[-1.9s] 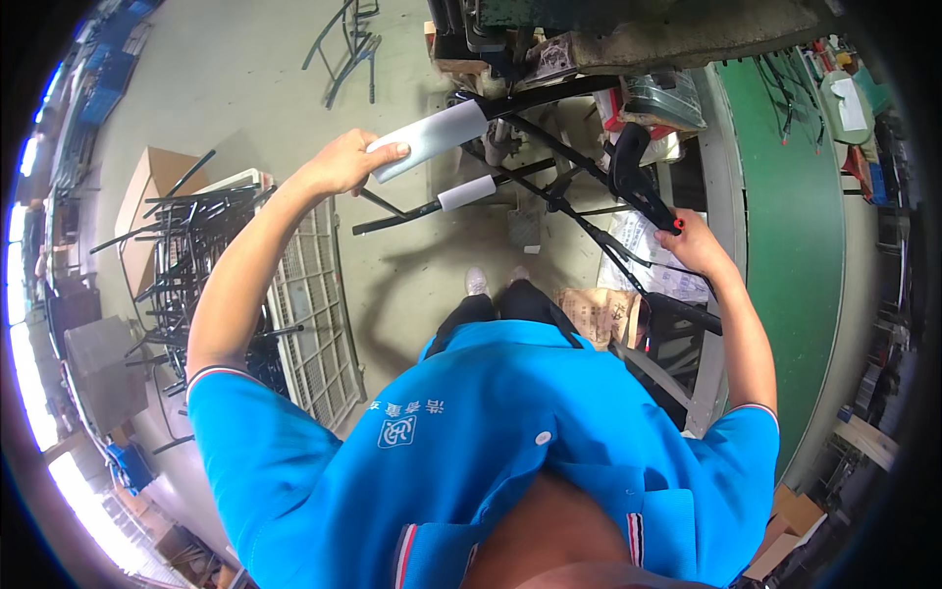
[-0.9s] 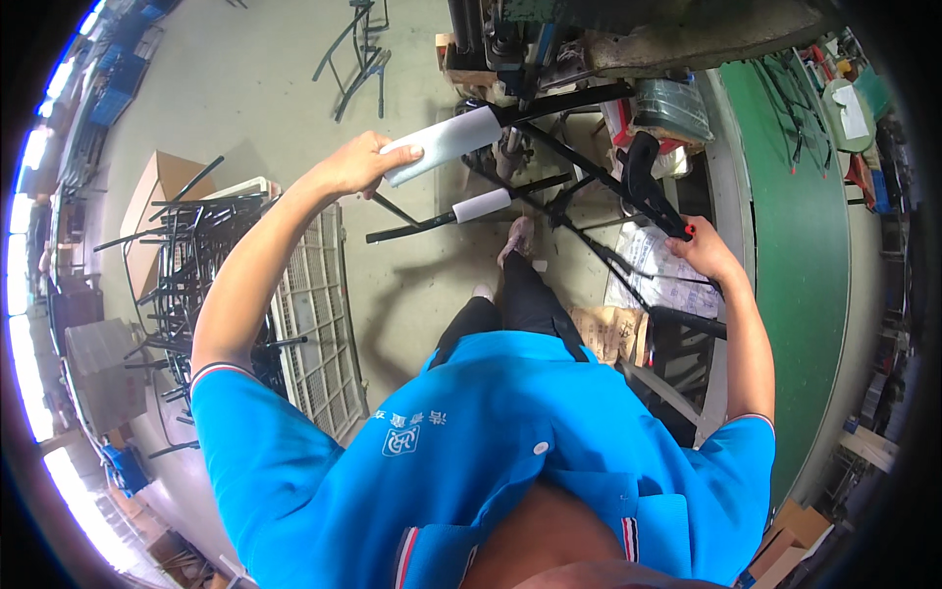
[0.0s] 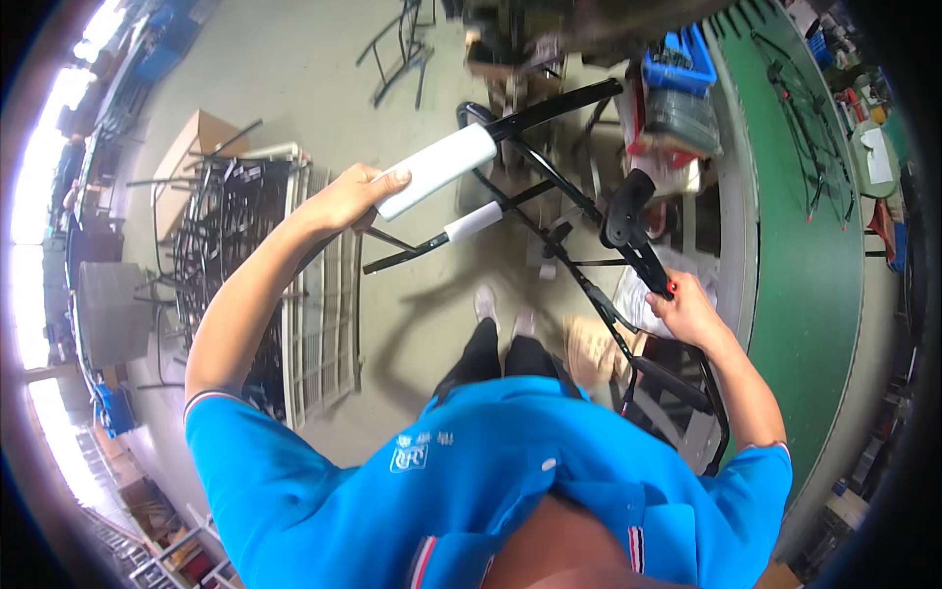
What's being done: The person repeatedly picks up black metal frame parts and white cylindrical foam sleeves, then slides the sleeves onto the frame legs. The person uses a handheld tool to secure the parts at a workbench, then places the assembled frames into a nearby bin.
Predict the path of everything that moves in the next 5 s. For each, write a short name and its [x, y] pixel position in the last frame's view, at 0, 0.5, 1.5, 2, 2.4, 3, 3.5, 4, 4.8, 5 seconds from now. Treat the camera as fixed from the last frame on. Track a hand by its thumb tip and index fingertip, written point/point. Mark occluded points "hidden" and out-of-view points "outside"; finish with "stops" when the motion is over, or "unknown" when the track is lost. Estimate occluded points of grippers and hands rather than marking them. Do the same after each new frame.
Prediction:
black stroller frame with white sleeves: [552, 221] [390, 292] [383, 305] [480, 279] [457, 256] [444, 228] [445, 153] [454, 138] [479, 162] [466, 171]
left hand: [410, 174]/[389, 212] [265, 305]/[278, 297] [326, 369]/[325, 362] [398, 360]/[389, 369] [392, 343]/[383, 357] [350, 298]/[342, 306] [373, 193]/[361, 210] [383, 186]/[373, 206] [379, 204]/[371, 218] [375, 209]/[373, 218]
right hand: [649, 299]/[649, 284] [509, 323]/[510, 308] [485, 377]/[460, 352] [486, 45]/[491, 43] [512, 39]/[512, 44] [525, 92]/[527, 92] [563, 178]/[558, 149] [581, 149]/[563, 116] [569, 169]/[555, 147] [655, 77]/[649, 68]

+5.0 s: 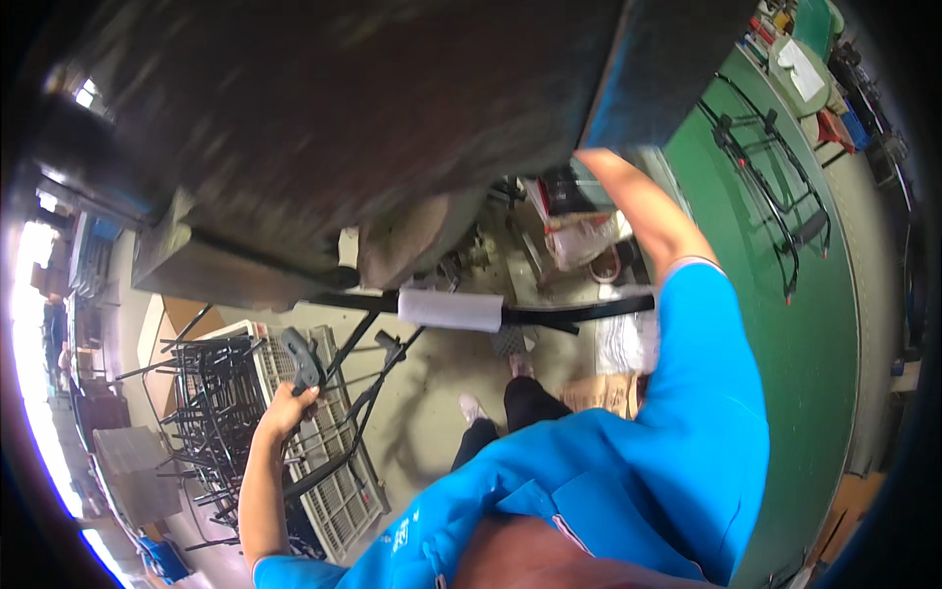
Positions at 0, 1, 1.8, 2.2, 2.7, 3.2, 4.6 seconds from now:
black stroller frame with white sleeves: [383, 324] [369, 327] [361, 326] [366, 322] [361, 332] [358, 322] [348, 312]
left hand: [316, 389]/[318, 396] [329, 370]/[326, 387] [312, 360]/[307, 380] [315, 365]/[309, 383] [322, 372]/[321, 389] [326, 361]/[323, 381] [299, 367]/[297, 382]
right hand: [532, 137]/[523, 130] [382, 263]/[388, 245] [408, 278]/[395, 242] [407, 264]/[424, 250] [408, 262]/[394, 252] [408, 263]/[407, 224] [454, 239]/[440, 221]

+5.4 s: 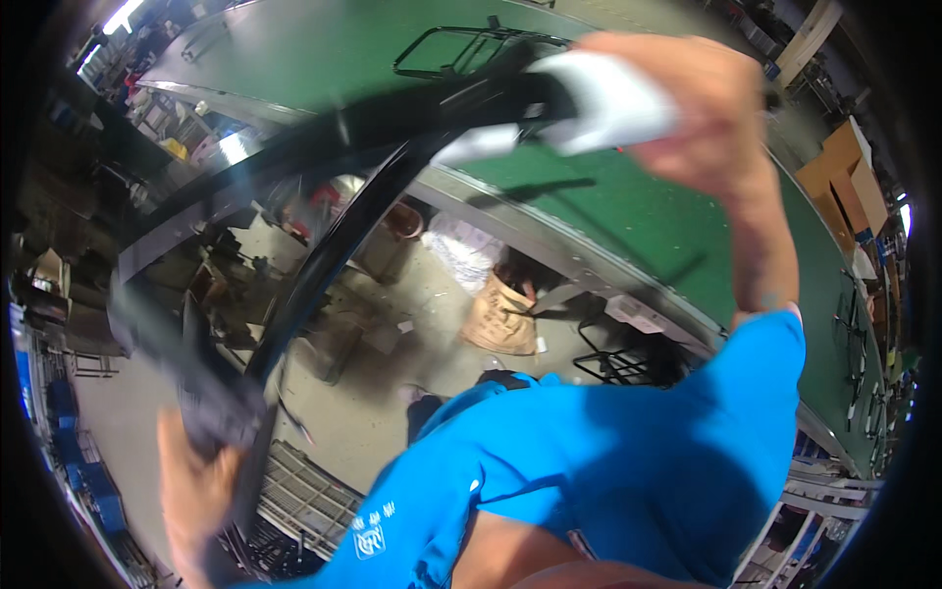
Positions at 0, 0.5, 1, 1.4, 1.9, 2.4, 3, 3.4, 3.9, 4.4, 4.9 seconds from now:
black stroller frame with white sleeves: [353, 206] [845, 263] hidden hidden hidden hidden hidden hidden hidden hidden hidden
black handle frame with red buttons: [478, 52] [478, 52] [478, 52] [478, 52] [478, 52] [478, 52] [533, 129] [398, 284] [338, 262] [343, 263] [355, 266]
left hand: [252, 414]/[226, 387] [687, 338]/[701, 287] [210, 304]/[210, 309] [206, 305]/[207, 308] [189, 314]/[192, 314] [193, 350]/[195, 348] [189, 328]/[182, 327] [195, 366]/[190, 342] [180, 296]/[192, 310] [196, 297]/[202, 304] [214, 302]/[221, 314]
right hand: [632, 130]/[611, 74] [842, 275]/[852, 278] [321, 178]/[316, 175] [265, 164]/[264, 165] [300, 131]/[300, 133] [578, 115]/[584, 117] [590, 93]/[600, 113] [328, 261]/[361, 265] [291, 235]/[305, 247] [303, 215]/[312, 229] [301, 217]/[315, 222]

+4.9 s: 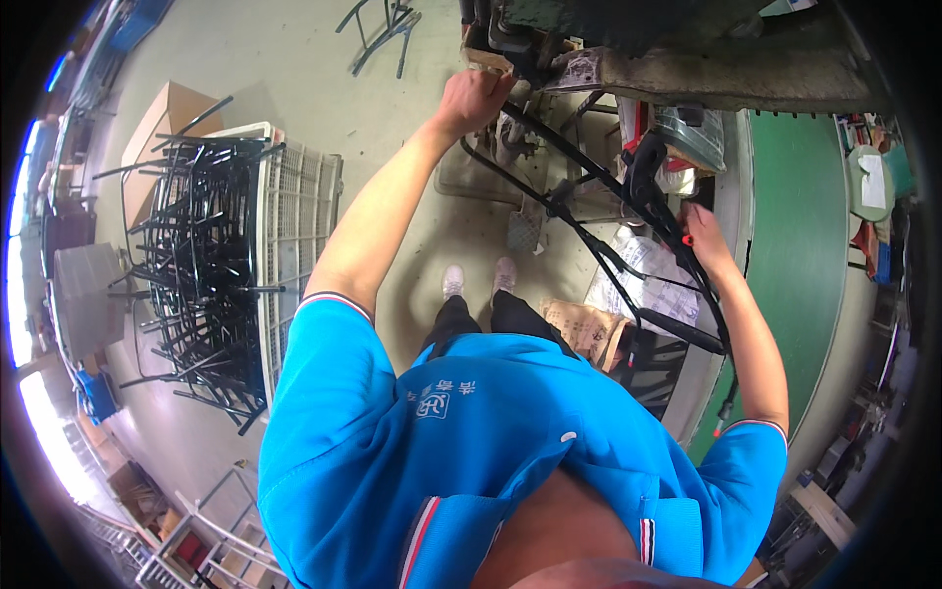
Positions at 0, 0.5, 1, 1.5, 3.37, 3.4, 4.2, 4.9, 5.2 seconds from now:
black handle frame with red buttons: [603, 214] [603, 181] [613, 194] stops
black H-shaped leg frame: hidden hidden [207, 293] [73, 290] [503, 427] [506, 428] [413, 403] [446, 421] [453, 426]
white foam sleeve: hidden hidden hidden hidden [491, 493] [491, 493] [581, 525] [615, 510] [581, 470]
white foam sleeve: hidden hidden hidden hidden hidden hidden [591, 555] [626, 536] [596, 483]
left hand: [512, 81]/[495, 94] [499, 100]/[489, 86] [213, 308]/[195, 298] [63, 280]/[72, 272] [464, 423]/[464, 413] [462, 426]/[461, 414] [351, 387]/[341, 365] [383, 419]/[366, 400] [407, 432]/[416, 382]
right hand: [688, 199]/[682, 213] [540, 97]/[549, 92] [487, 163]/[509, 148] [199, 279]/[188, 252] [485, 481]/[484, 481] [484, 486]/[485, 487] [586, 551]/[603, 531] [628, 535]/[634, 511] [584, 484]/[593, 461]

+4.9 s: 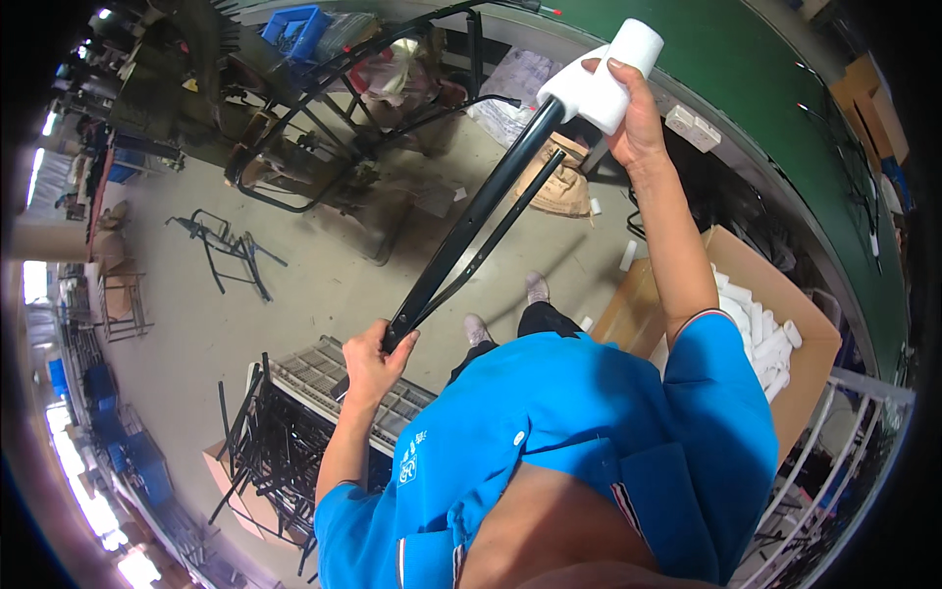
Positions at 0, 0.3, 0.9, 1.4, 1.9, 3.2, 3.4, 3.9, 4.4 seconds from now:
black handle frame with red buttons: [361, 110] [361, 110] [361, 110] [361, 110] [361, 110] [359, 132] [360, 127] [374, 127] [366, 142]
black H-shaped leg frame: [442, 272] [441, 264] [423, 256] [342, 281] [286, 280] [260, 228] [259, 223] [262, 206] [274, 216]
white foam sleeve: [571, 88] [507, 129] [345, 295] [308, 285] [278, 297] [226, 213] [233, 208] [250, 218] [255, 226]
white foam sleeve: [621, 74] [542, 116] [550, 63] [384, 264] [297, 291] [263, 220] [261, 224] [279, 210] [297, 207]
left hand: [415, 335]/[392, 342] [420, 309]/[376, 278] [350, 354]/[344, 343] [309, 332]/[300, 319] [273, 321]/[281, 325] [222, 220]/[228, 254] [232, 221]/[232, 251] [247, 225]/[257, 253] [251, 233]/[266, 254]
right hand: [607, 66]/[583, 67] [520, 124]/[511, 119] [542, 51]/[534, 60] [396, 150]/[375, 128] [313, 183]/[298, 180] [277, 118]/[268, 114] [277, 108]/[265, 106] [378, 62]/[375, 57] [378, 75]/[374, 72]

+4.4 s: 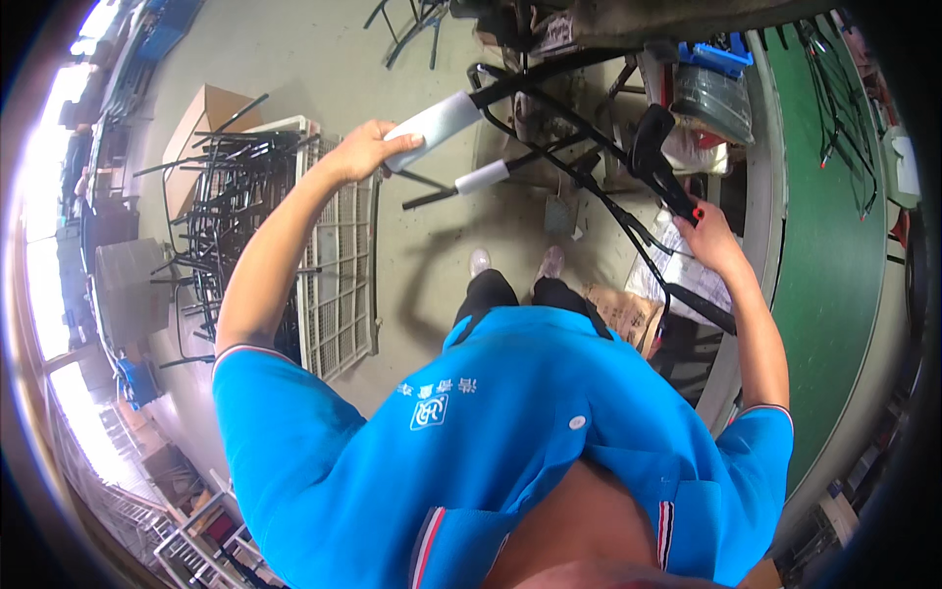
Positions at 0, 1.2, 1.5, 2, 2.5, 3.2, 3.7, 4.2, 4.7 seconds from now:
black handle frame with red buttons: [596, 169] [614, 172] [612, 171] [606, 187] [583, 250] [329, 202] [309, 266] [348, 282] [333, 302]
black H-shaped leg frame: [456, 155] [462, 146] [458, 147] [448, 152] [444, 248] [381, 314] [344, 341] [384, 385] [372, 372]
white foam sleeve: [433, 128] [439, 128] [438, 116] [430, 115] [418, 248] [526, 222] [204, 357] [268, 390] [304, 369]
white foam sleeve: [481, 177] [466, 178] [461, 186] [447, 192] [450, 275] [229, 307] [452, 236] [468, 274] [421, 348]
left hand: [420, 141]/[408, 154] [425, 137]/[410, 155] [426, 122]/[405, 141] [419, 122]/[398, 151] [402, 265]/[389, 281] [260, 279]/[290, 256] [222, 363]/[247, 356] [241, 404]/[258, 398] [284, 349]/[289, 352]
right hand: [677, 221]/[680, 204] [684, 233]/[689, 216] [684, 224]/[688, 213] [682, 258]/[688, 250] [645, 325]/[647, 312] [497, 304]/[488, 268] [437, 255]/[417, 229] [497, 220]/[488, 218] [312, 433]/[292, 355]

